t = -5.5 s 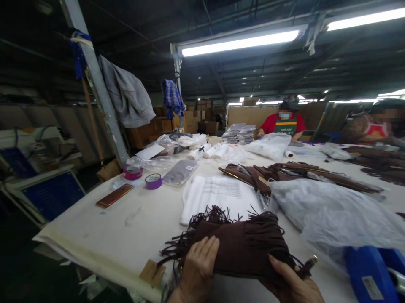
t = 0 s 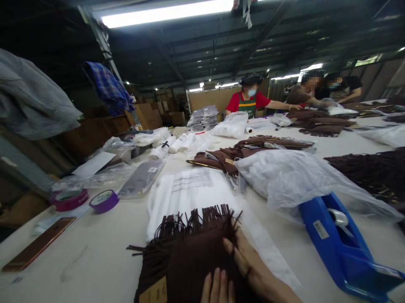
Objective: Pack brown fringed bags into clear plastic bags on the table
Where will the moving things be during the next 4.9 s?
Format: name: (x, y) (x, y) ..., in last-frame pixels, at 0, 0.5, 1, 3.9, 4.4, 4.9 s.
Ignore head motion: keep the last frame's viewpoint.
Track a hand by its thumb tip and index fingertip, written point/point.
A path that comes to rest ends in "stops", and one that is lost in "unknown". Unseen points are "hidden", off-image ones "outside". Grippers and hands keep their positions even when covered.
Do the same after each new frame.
brown fringed bag with tag: (190, 261) (190, 268) (189, 275) (214, 246) (214, 246) (207, 252)
right hand: (223, 240)/(224, 222) (204, 273)/(188, 248) (238, 260)/(227, 242) (259, 220)/(256, 223) (310, 196)/(306, 198) (337, 237)/(338, 237)

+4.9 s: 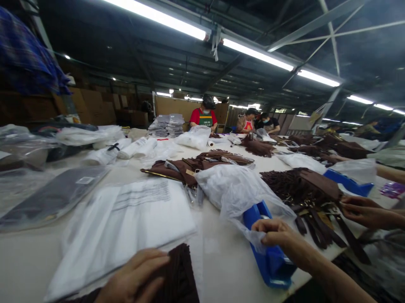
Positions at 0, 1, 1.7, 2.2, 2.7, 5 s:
brown fringed bag with tag: (151, 287) outside outside outside outside outside
small clear plastic bag: (253, 237) (193, 291) (188, 290) outside outside outside
right hand: (266, 241)/(267, 241) (203, 299)/(197, 281) (187, 269)/(188, 279) unknown

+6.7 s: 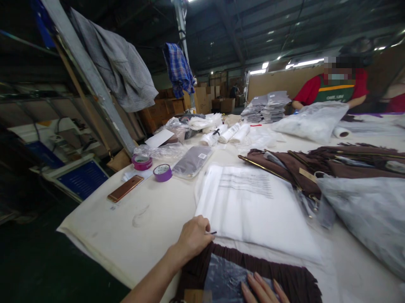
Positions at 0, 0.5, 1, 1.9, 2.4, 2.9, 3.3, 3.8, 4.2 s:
left hand: (208, 234)/(209, 235) (199, 256)/(201, 261) (198, 267)/(199, 270) (230, 239)/(228, 224) (233, 240)/(232, 227) (230, 232)/(230, 232) (231, 224)/(230, 227) (234, 238)/(233, 227) (232, 229)/(229, 233)

